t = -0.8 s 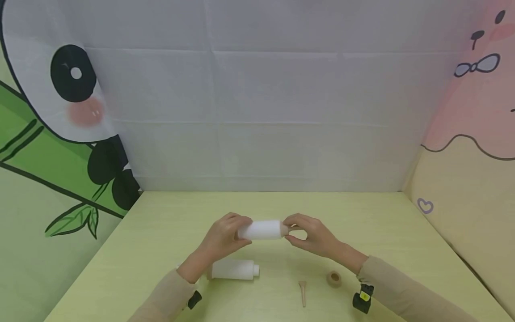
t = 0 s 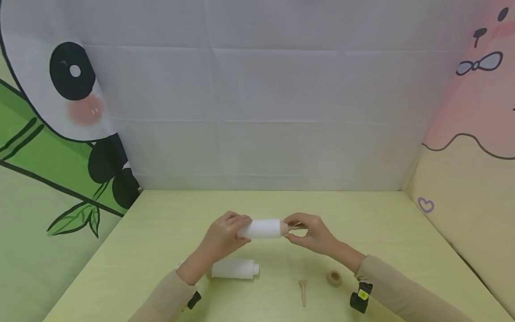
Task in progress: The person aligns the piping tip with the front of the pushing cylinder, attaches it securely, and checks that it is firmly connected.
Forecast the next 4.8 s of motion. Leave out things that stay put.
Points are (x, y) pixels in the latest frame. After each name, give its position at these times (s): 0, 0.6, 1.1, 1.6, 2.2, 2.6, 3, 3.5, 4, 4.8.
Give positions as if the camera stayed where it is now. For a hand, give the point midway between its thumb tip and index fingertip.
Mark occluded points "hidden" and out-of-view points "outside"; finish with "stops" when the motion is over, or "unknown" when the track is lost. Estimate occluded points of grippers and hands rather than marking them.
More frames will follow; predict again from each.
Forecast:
white piping syringe with beige nozzle: (254, 229) (252, 231) (244, 226) (232, 229) stops
left hand: (243, 230) (239, 230) (229, 226) (218, 229) (219, 230) (217, 226) (217, 223) (227, 221) (248, 228) (288, 257)
right hand: (277, 230) (280, 231) (289, 229) (289, 231) (288, 232) (286, 233) (284, 236) (292, 239) (301, 244) (314, 253)

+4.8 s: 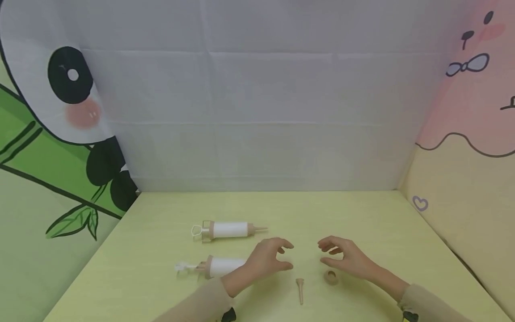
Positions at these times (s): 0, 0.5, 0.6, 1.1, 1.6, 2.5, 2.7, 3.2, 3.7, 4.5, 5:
long beige piping tip: (300, 290) (300, 290) (300, 290) (301, 290) (299, 291) (284, 253) (278, 244) (271, 242) (271, 240) (273, 225) (274, 219)
beige coupler ring: (331, 276) (331, 276) (331, 276) (331, 276) (331, 276) (330, 274) (330, 274) (328, 272) (313, 252) (289, 232) (284, 223)
left hand: (285, 256) (290, 271) (291, 274) (293, 282) (291, 281) (275, 242) (268, 234) (261, 233) (259, 230) (260, 217) (263, 213)
right hand: (311, 251) (314, 258) (316, 258) (318, 260) (319, 262) (319, 271) (319, 273) (317, 271) (303, 251) (280, 233) (277, 225)

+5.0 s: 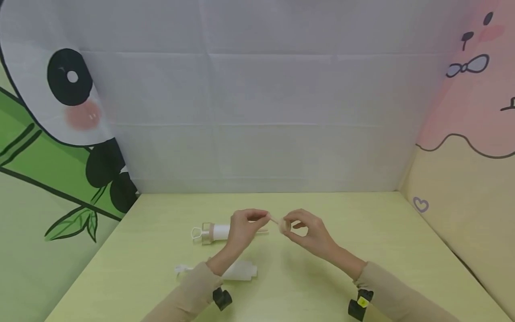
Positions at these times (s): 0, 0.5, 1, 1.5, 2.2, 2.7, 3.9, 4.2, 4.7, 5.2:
long beige piping tip: (274, 221) (277, 219) (285, 221) (290, 221) (293, 220) (290, 224) (299, 229) stops
left hand: (263, 215) (267, 216) (269, 217) (273, 216) (274, 217) (272, 220) (233, 226) (224, 235) (220, 253) (222, 266)

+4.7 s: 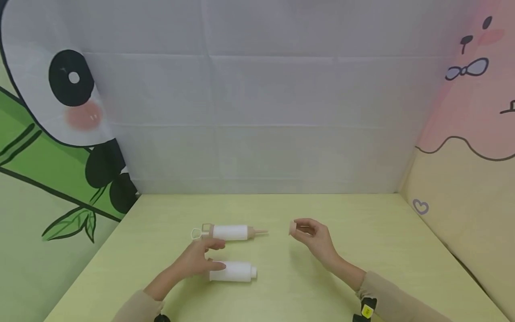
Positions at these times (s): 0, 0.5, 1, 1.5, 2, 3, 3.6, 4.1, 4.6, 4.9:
white piping syringe cylinder: (225, 271) (227, 271) (227, 271) (228, 264) (239, 243) (249, 234) stops
long beige piping tip: (302, 233) (300, 233) (301, 234) (300, 236) (296, 237) (291, 234) (290, 235) (291, 236) (288, 233) (289, 230)
beige coupler ring: (293, 228) (291, 229) (292, 231) (290, 233) (286, 234) (281, 232) stops
left hand: (219, 254) (221, 267) (223, 270) (225, 264) (234, 243) (245, 235) stops
right hand: (285, 226) (284, 227) (284, 229) (282, 232) (278, 233) (273, 232) stops

